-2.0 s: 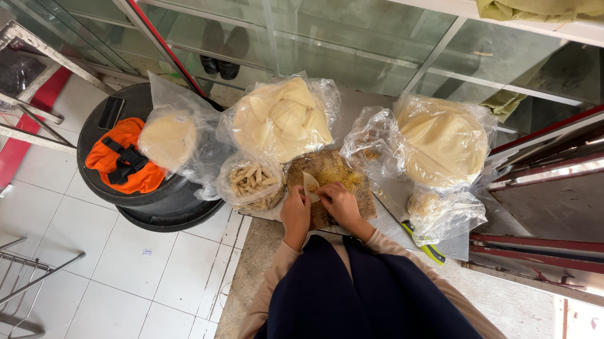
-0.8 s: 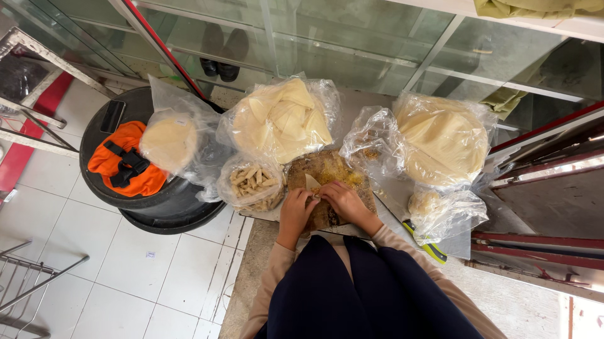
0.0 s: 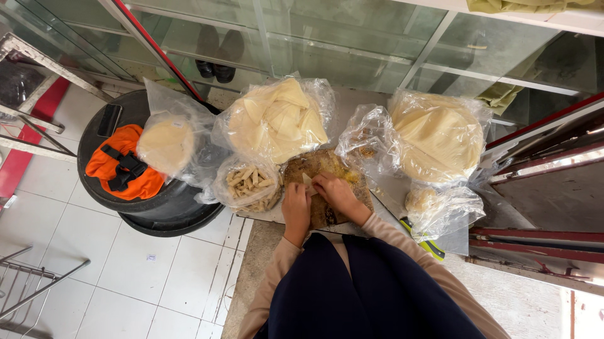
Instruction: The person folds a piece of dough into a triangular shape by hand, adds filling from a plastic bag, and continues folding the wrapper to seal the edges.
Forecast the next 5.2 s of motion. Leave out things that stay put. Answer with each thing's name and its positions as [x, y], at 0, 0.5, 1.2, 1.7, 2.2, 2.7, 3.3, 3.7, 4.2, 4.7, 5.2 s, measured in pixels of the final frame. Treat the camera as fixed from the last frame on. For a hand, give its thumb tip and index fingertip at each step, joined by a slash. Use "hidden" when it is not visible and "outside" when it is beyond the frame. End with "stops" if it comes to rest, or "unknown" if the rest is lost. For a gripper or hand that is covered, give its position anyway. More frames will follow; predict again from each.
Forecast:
left hand: [308, 193]/[306, 189] [309, 190]/[308, 188] [314, 192]/[310, 189] [313, 191]/[309, 188] [310, 187]/[306, 186] [308, 186]/[307, 183] [309, 185]/[306, 180] [306, 184]/[304, 180] [304, 184]/[304, 178] stops
right hand: [316, 187]/[316, 183] [317, 191]/[315, 186] [318, 192]/[318, 187] [320, 188]/[315, 185] [316, 188]/[315, 183] [317, 185]/[314, 182] [318, 183]/[314, 179] [315, 182]/[314, 179] [314, 180]/[313, 176] [313, 177]/[313, 172] [315, 180]/[310, 169]

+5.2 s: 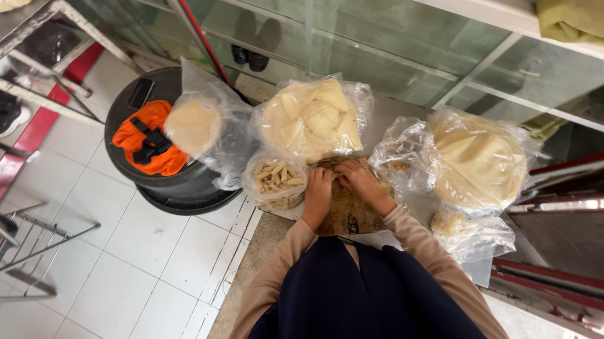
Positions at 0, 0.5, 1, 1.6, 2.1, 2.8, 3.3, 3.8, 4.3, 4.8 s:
small dough wrapper with filling: [334, 173] [282, 178] hidden hidden hidden hidden hidden hidden hidden hidden
knife with green and black handle: [425, 237] [425, 237] [425, 237] [425, 237] [425, 237] [432, 241] [418, 246] [365, 244] [337, 213] [324, 208]
left hand: [330, 180]/[331, 173] [289, 182]/[289, 177] [288, 173]/[286, 164] [274, 202]/[272, 193] [271, 201]/[268, 199] [333, 210]/[327, 193] [333, 212]/[333, 199] [307, 211]/[312, 209] [286, 186]/[292, 184] [278, 176]/[283, 174]
right hand: [340, 180]/[337, 169] [340, 183]/[333, 173] [305, 166]/[310, 161] [325, 174]/[323, 167] [380, 191]/[377, 186] [423, 261]/[428, 239] [421, 256]/[422, 235] [358, 256]/[363, 237] [332, 222]/[337, 199] [327, 213]/[329, 189]

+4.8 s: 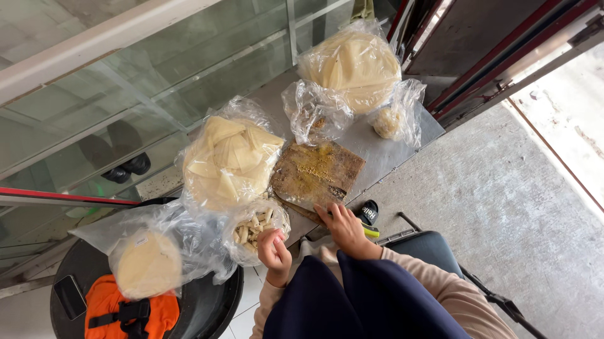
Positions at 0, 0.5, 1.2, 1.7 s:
knife with green and black handle: [327, 216] [325, 206] [339, 193] [351, 194]
left hand: [275, 234]/[277, 229] [284, 230]/[287, 225] [290, 229]/[294, 223] [295, 230]/[299, 226]
right hand: [334, 217]/[317, 200] [330, 213]/[316, 195] [342, 198]/[330, 180] [355, 201]/[342, 186]

